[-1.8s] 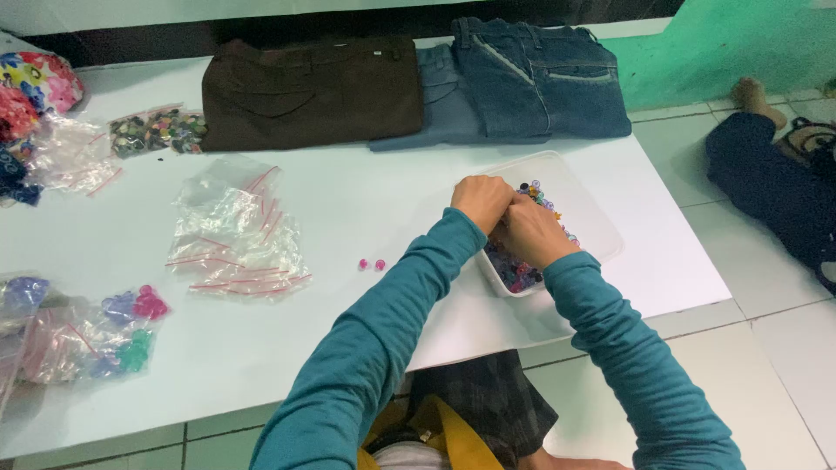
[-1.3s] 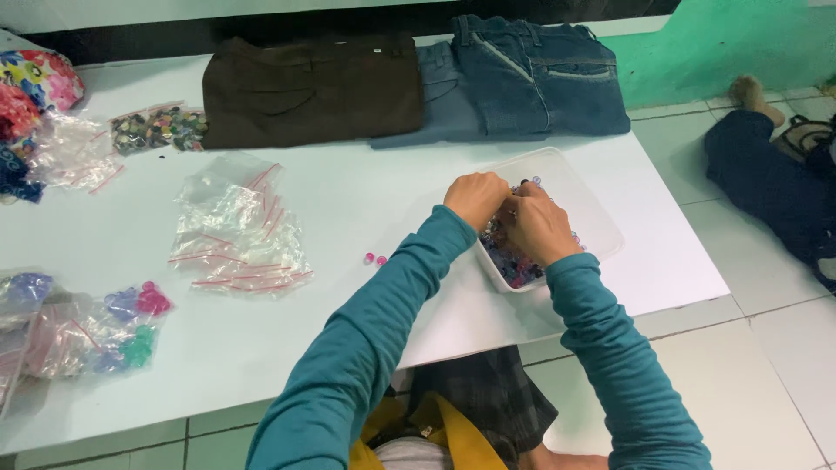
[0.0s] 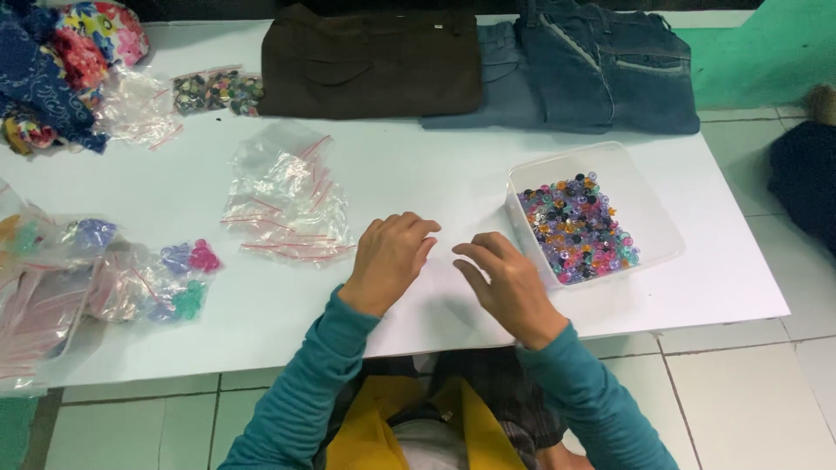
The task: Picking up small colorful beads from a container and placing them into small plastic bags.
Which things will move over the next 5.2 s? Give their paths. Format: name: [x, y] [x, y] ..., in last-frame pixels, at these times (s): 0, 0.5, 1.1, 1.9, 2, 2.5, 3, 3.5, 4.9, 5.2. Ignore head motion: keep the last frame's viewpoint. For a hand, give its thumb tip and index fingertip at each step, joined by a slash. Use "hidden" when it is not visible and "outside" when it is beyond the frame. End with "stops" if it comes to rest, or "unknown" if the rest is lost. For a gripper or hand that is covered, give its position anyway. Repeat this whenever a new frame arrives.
left hand: [432, 241]/[436, 231] [554, 185]/[554, 198] [551, 183]/[551, 194] [551, 194]/[559, 189] [553, 197]/[562, 190] [546, 213]/[557, 208] [393, 251]/[399, 238] [405, 252]/[411, 237] [528, 199]/[529, 209] [529, 196]/[530, 209]
right hand: [458, 262]/[454, 249] [616, 197]/[608, 193] [603, 210]/[601, 209] [605, 231]/[592, 228] [600, 233]/[590, 229] [568, 222]/[559, 197] [428, 257]/[416, 244] [438, 254]/[426, 242] [558, 214]/[556, 212] [552, 218]/[554, 214]

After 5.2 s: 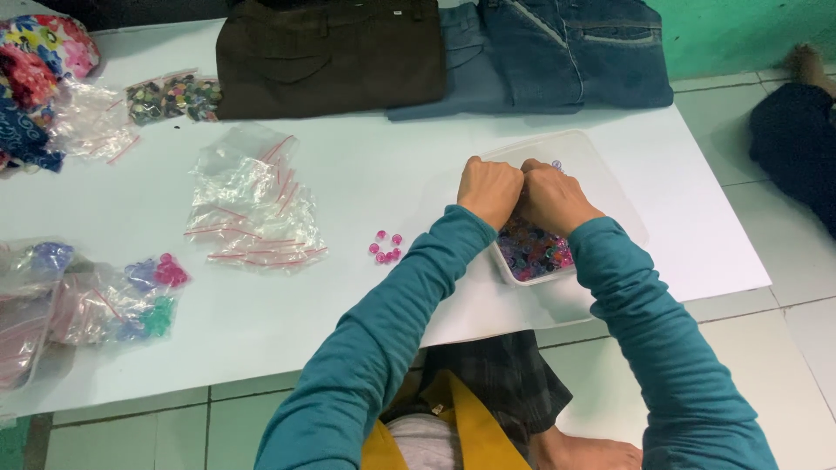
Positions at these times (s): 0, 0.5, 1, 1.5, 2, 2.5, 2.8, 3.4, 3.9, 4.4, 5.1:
pink bead: hidden hidden hidden hidden hidden [411, 252] [398, 242] [395, 245] stops
left hand: [499, 184]/[501, 197] [499, 187]/[499, 202] [503, 185]/[500, 202] [502, 185]/[499, 204] [512, 183]/[511, 175] [366, 258]/[366, 250] [369, 250]/[369, 237] [508, 205]/[511, 201] [518, 204]/[511, 201] [531, 199]/[528, 203] [549, 196]/[543, 203]
right hand: [522, 205]/[524, 201] [542, 204]/[527, 204] [541, 199]/[525, 196] [541, 194]/[527, 199] [527, 179]/[523, 177] [407, 257]/[397, 248] [392, 244]/[385, 234] [570, 187]/[560, 182] [574, 197]/[568, 198] [576, 196]/[570, 193] [564, 169]/[565, 165]

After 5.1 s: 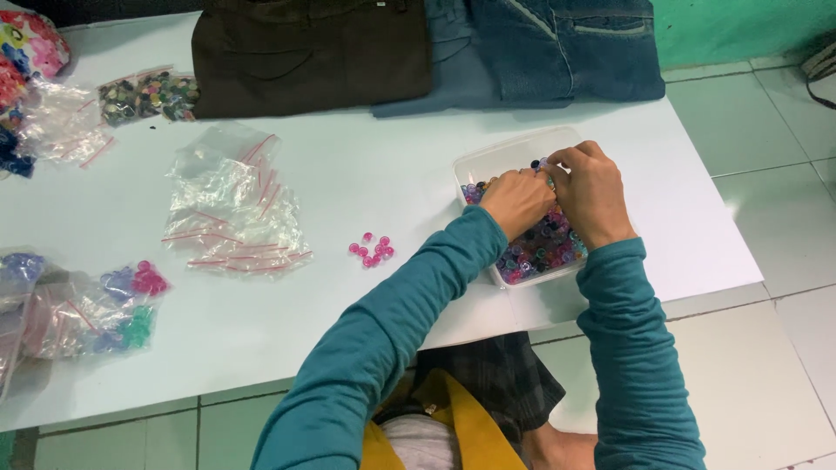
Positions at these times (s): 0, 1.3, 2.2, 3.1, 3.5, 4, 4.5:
small clear zip bag with red seal: hidden hidden hidden [281, 175] [315, 161] [321, 185] [337, 187]
left hand: [539, 193]/[533, 200] [351, 256]/[352, 239] [198, 242]/[196, 236] [283, 234]/[257, 198] [318, 148]/[314, 158] [322, 177]/[316, 189] [352, 205]/[335, 152]
right hand: [553, 165]/[554, 162] [379, 245]/[364, 234] [241, 176]/[239, 159] [313, 174]/[316, 173] [349, 166]/[364, 138] [318, 208]/[328, 183] [339, 198]/[334, 198]

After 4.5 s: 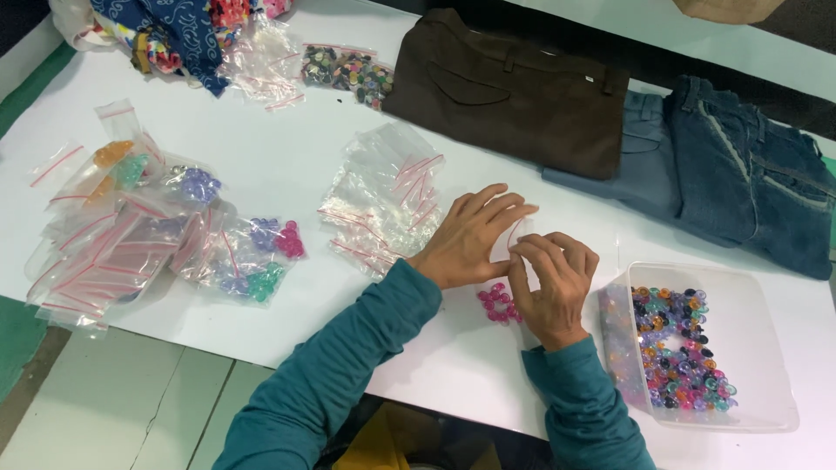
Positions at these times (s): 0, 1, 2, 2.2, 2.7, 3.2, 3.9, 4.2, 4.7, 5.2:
small clear zip bag with red seal: [517, 240] [501, 222] [509, 230] [490, 186] [494, 203] [524, 256] [495, 196] [509, 229] [518, 240] [499, 205]
pink bead: [499, 287] [499, 287] [499, 287] [499, 287] [511, 288] [541, 258] hidden hidden hidden hidden
pink bead: [518, 314] [518, 314] [518, 314] [518, 314] [518, 314] [518, 314] [511, 314] [535, 268] hidden hidden
left hand: [517, 261]/[533, 209] [515, 240]/[520, 196] [530, 253]/[532, 202] [512, 209]/[499, 157] [520, 223]/[510, 172] [544, 277]/[552, 231] [516, 214]/[505, 164] [531, 247]/[528, 199] [541, 260]/[541, 209] [523, 224]/[514, 174]
right hand: [516, 252]/[513, 251] [493, 290]/[490, 283] [544, 250]/[542, 241] [520, 286]/[513, 274] [514, 288]/[508, 276] [548, 250]/[556, 235] [518, 320]/[511, 307] [532, 278]/[537, 260] [550, 259]/[552, 248] [485, 303]/[482, 288]

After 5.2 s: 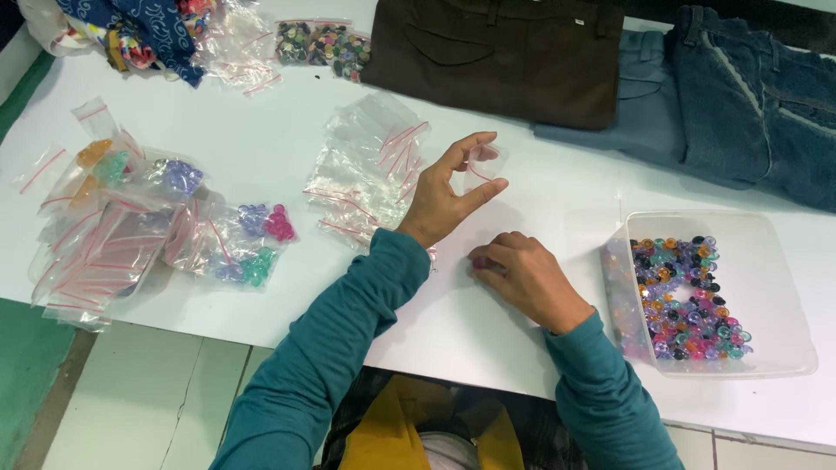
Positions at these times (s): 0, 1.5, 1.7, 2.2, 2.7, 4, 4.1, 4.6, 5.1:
small clear zip bag with red seal: [479, 168] [478, 176] [498, 207] [496, 195] [527, 196] [548, 190] [548, 191] [539, 195] [526, 210]
left hand: [506, 186]/[492, 134] [504, 195]/[495, 141] [526, 225]/[526, 171] [522, 211]/[504, 162] [520, 198]/[509, 159] [526, 216]/[527, 201] [526, 220]/[525, 201] [521, 209]/[519, 200] [524, 216]/[522, 207]
right hand: [477, 272]/[474, 256] [488, 272]/[479, 259] [522, 229]/[524, 213] [543, 209]/[550, 185] [537, 206]/[532, 203] [537, 203]/[537, 203] [531, 203]/[532, 199] [542, 200]/[540, 198] [531, 203]/[532, 199]

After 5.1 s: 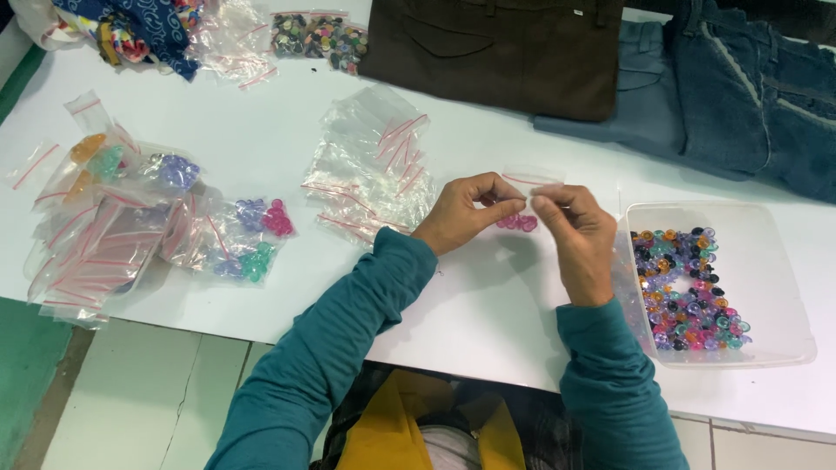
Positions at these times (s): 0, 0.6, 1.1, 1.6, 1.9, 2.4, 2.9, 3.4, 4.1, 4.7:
small clear zip bag with red seal: [526, 202] [525, 211] [503, 213] [408, 250] [255, 242] [240, 230] [253, 226] stops
left hand: [524, 209]/[521, 199] [526, 219]/[521, 210] [511, 193]/[511, 183] [313, 277]/[308, 267] [242, 301]/[226, 292] [269, 266]/[255, 252] [281, 266]/[286, 253] [628, 302]/[654, 306] [662, 279]/[657, 273] [648, 261]/[647, 268]
right hand: [531, 195]/[532, 192] [548, 191]/[550, 185] [509, 219]/[519, 207] [420, 256]/[418, 246] [271, 242]/[275, 223] [274, 238]/[259, 229] [309, 255]/[291, 237] [698, 305]/[691, 291] [713, 314]/[694, 302] [713, 315]/[697, 308]

